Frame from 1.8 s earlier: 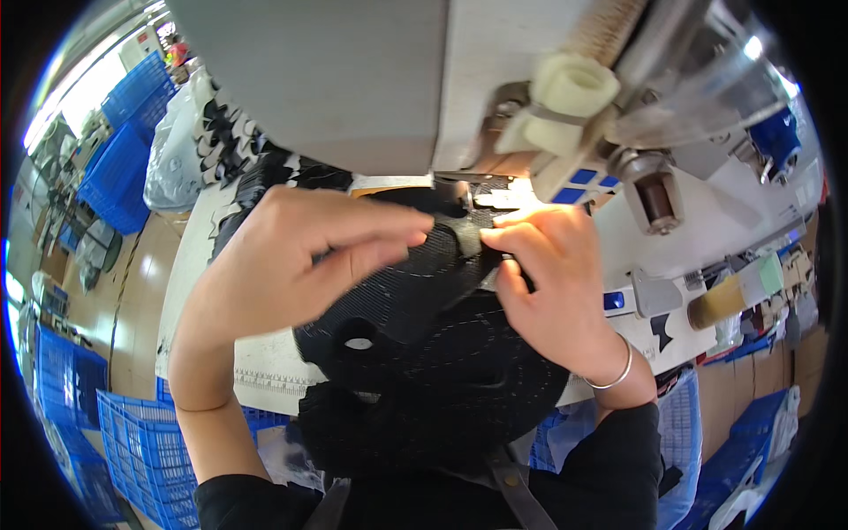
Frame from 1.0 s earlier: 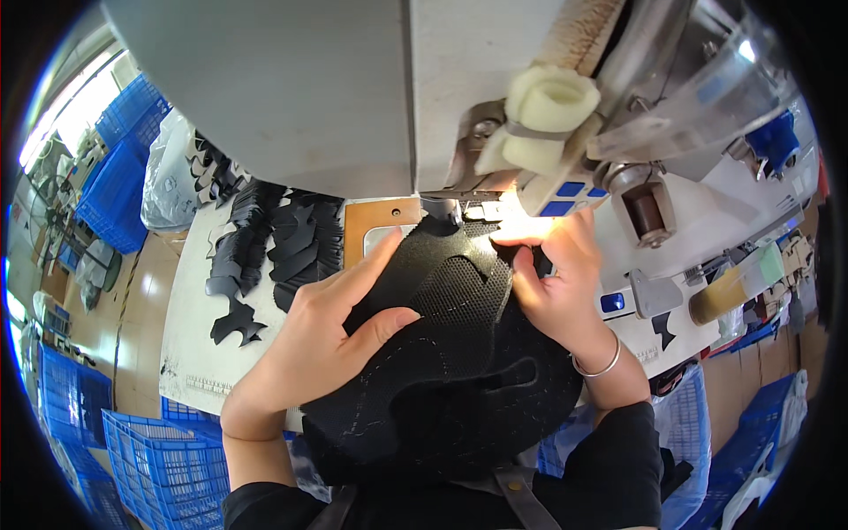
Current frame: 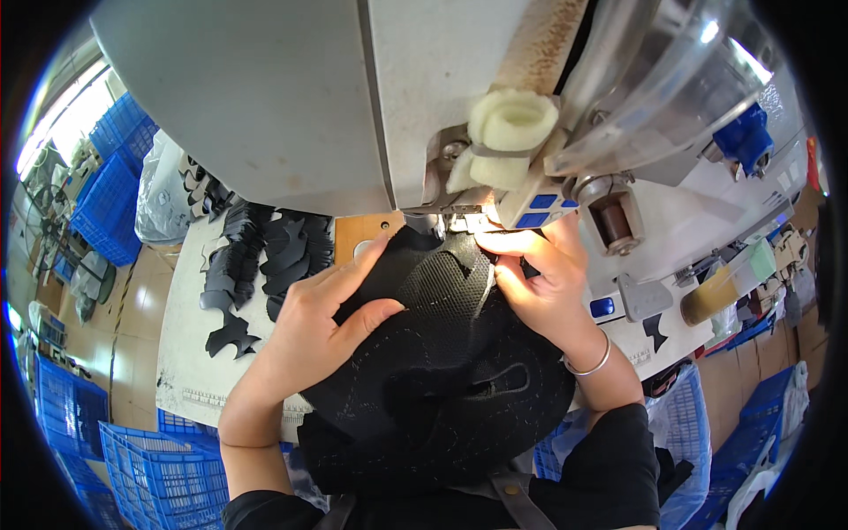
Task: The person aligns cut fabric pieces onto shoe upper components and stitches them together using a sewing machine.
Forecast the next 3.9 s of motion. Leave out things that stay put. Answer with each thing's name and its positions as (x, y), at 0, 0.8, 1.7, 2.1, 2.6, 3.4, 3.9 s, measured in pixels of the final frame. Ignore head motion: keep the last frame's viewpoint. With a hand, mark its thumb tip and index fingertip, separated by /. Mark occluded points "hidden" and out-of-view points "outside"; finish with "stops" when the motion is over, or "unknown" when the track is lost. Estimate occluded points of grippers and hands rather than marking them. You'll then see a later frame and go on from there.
black mesh shoe upper: (437, 344) (441, 315) (477, 276) (427, 321) (425, 321) (430, 303) (401, 306)
black cut fabric piece: (431, 246) (451, 247) hidden hidden hidden hidden hidden
left hand: (397, 306)/(381, 232) (420, 298)/(438, 264) (406, 272)/(421, 245) (415, 274)/(432, 247) (410, 271)/(444, 249) (389, 289)/(397, 254) (367, 287)/(393, 271)
right hand: (498, 264)/(488, 238) (469, 278)/(468, 266) (419, 296)/(433, 269) (520, 355)/(463, 282) (471, 312)/(476, 315) (474, 297)/(457, 274) (467, 312)/(457, 305)

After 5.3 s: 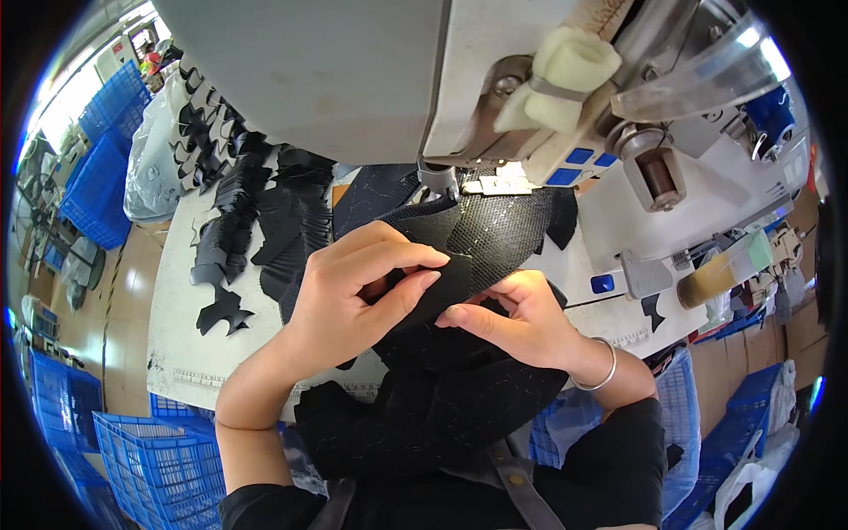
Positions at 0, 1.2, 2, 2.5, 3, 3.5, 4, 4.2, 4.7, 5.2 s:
black mesh shoe upper: (444, 245) (412, 258) (425, 268) (422, 243) (402, 200) (450, 222) (353, 210) (364, 205) hidden hidden
black cut fabric piece: (444, 276) (433, 276) (455, 269) (442, 245) (442, 226) (441, 208) hidden hidden hidden hidden
left hand: (419, 276)/(435, 261) (440, 234)/(431, 246) (451, 222)/(448, 215) (423, 211)/(397, 169) (414, 246)/(440, 230) (402, 209)/(420, 213) (426, 255)/(439, 233) (423, 241)/(434, 217) (388, 195)/(406, 183) (362, 203)/(372, 192)
right hand: (450, 315)/(442, 315) (464, 290)/(459, 334) (493, 240)/(492, 273) (477, 234)/(470, 267) (520, 245)/(504, 214) (507, 257)/(492, 239) (518, 236)/(515, 221) (511, 247)/(504, 224) (508, 164)/(505, 152) (497, 236)/(516, 197)

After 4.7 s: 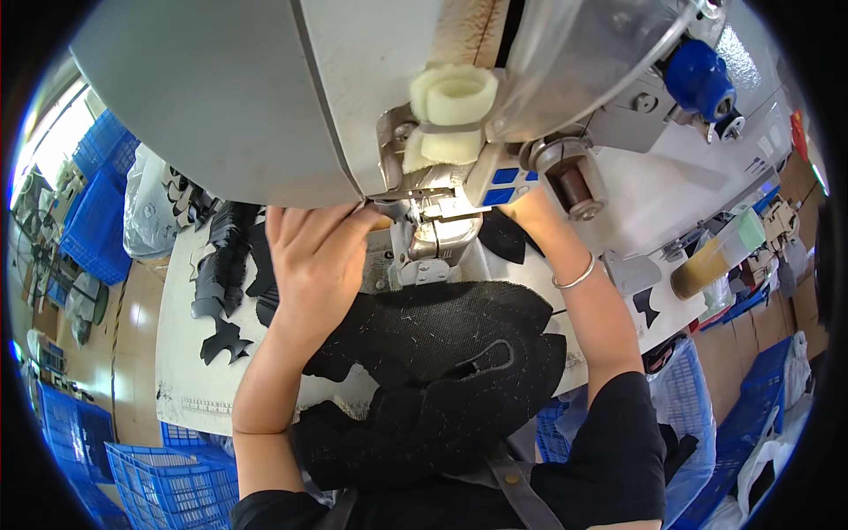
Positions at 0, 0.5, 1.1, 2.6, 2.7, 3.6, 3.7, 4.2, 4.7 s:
black mesh shoe upper: (431, 358) (431, 358) (390, 359) (393, 321) (394, 321) (395, 317) (386, 317) (356, 298) (375, 340)
black cut fabric piece: (225, 342) (225, 342) (228, 347) (393, 265) (395, 265) (401, 261) (395, 262) (391, 253) (386, 244)
left hand: (357, 225)/(371, 212) (338, 233)/(346, 222) (221, 353)/(208, 342) (397, 240)/(387, 221) (398, 238)/(387, 218) (367, 276)/(391, 256) (359, 270)/(383, 251) (389, 293)/(398, 255) (377, 320)/(367, 239)
right hand: (479, 179)/(475, 167) (478, 249)/(494, 209) (497, 346)/(490, 275) (453, 241)/(488, 260) (455, 235)/(496, 259) (458, 261)/(453, 239) (455, 257)/(453, 238) (453, 285)/(441, 252) (490, 245)/(465, 235)

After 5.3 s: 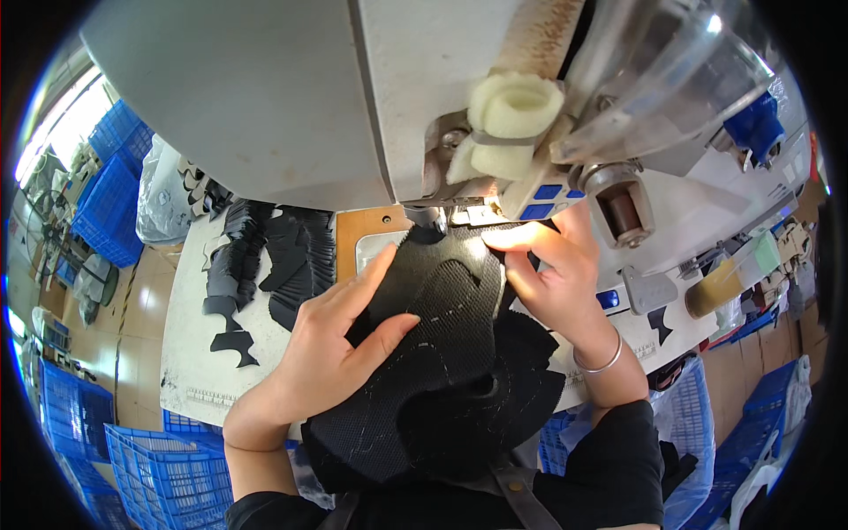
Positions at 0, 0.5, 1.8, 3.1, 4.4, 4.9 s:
black mesh shoe upper: (431, 351) (433, 301) (456, 278) (412, 298) (431, 272) (443, 264)
black cut fabric piece: (440, 249) (434, 230) hidden hidden (441, 301) (447, 300)
left hand: (410, 325)/(388, 245) (416, 323)/(409, 272) (405, 255)/(417, 229) (389, 278)/(392, 249) (412, 300)/(421, 285) (419, 300)/(437, 278)
right hand: (509, 247)/(494, 234) (498, 257)/(485, 235) (439, 305)/(432, 273) (495, 278)/(473, 254) (439, 353)/(438, 332) (442, 337)/(438, 342)

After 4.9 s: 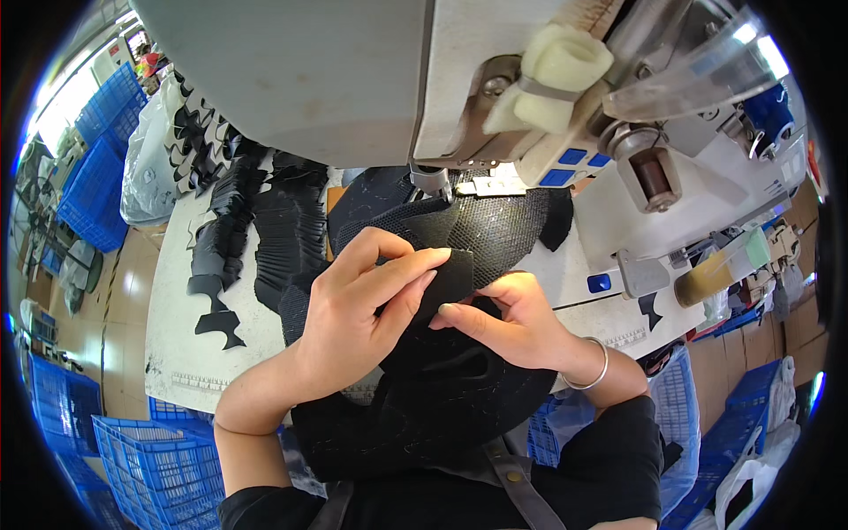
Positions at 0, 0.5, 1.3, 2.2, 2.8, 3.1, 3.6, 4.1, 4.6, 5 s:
black mesh shoe upper: (444, 238) (418, 253) (396, 264) (416, 273) (406, 257) (417, 213) (387, 202) (444, 217) (349, 219) (347, 195)
black cut fabric piece: (448, 276) (426, 299) (418, 281) (444, 278) (434, 247) (458, 222) (445, 215) (431, 209) hidden hidden
left hand: (419, 275)/(439, 251) (431, 253)/(406, 190) (446, 219)/(447, 227) (444, 228)/(440, 221) (440, 211)/(422, 199) (430, 269)/(438, 229) (400, 250)/(425, 239) (395, 209)/(403, 216) (405, 258)/(425, 234) (405, 223)/(417, 208)
right hand: (442, 314)/(436, 319) (462, 295)/(457, 334) (456, 288)/(441, 327) (481, 257)/(479, 293) (470, 236)/(473, 283) (472, 237)/(457, 276) (519, 246)/(507, 216) (496, 251)/(492, 246) (505, 237)/(495, 220) (534, 189)/(535, 162)

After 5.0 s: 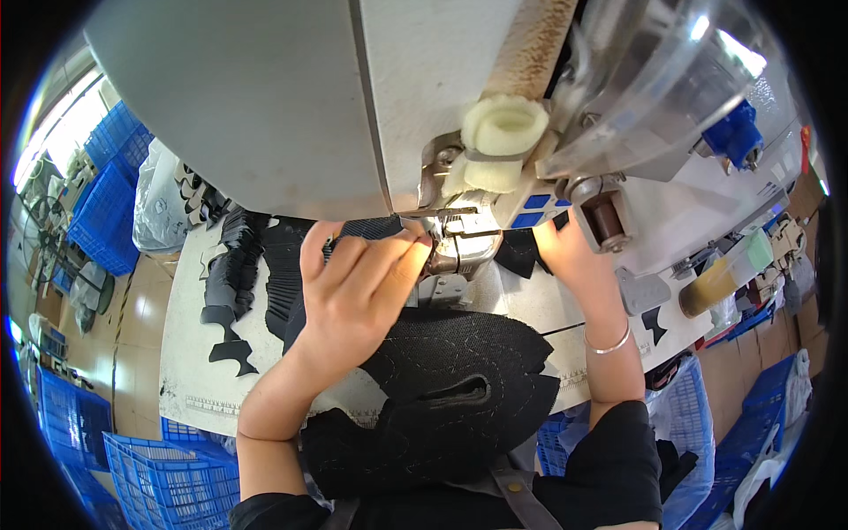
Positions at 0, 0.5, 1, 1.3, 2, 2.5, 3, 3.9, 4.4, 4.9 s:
black cut fabric piece: (233, 354) (233, 354) (233, 354) (233, 354) (233, 354) (233, 354) (233, 354) (240, 348) (226, 334) (429, 341)
metal bobbin cover: (474, 246) (474, 246) (474, 246) (474, 246) (474, 246) (473, 233) (504, 247) (476, 245) stops
metal swing-arm sewing guide: (470, 224) (470, 224) (486, 219) (496, 216) hidden hidden hidden (483, 222) stops
left hand: (405, 258)/(415, 244) (367, 233)/(369, 218) (365, 271)/(371, 250) (366, 269)/(369, 247) (363, 265)/(365, 244) (362, 269)/(365, 246) (353, 264)/(355, 240) (237, 358)/(232, 332) (211, 341)/(213, 331) (409, 323)/(412, 298)
right hand: (531, 217)/(530, 191) (538, 220)/(536, 190) (505, 282)/(489, 219) (491, 296)/(488, 225) (480, 299)/(494, 205) (462, 276)/(472, 219) (501, 264)/(507, 193) (529, 235)/(535, 227) (485, 371)/(495, 307) (476, 328)/(486, 305)

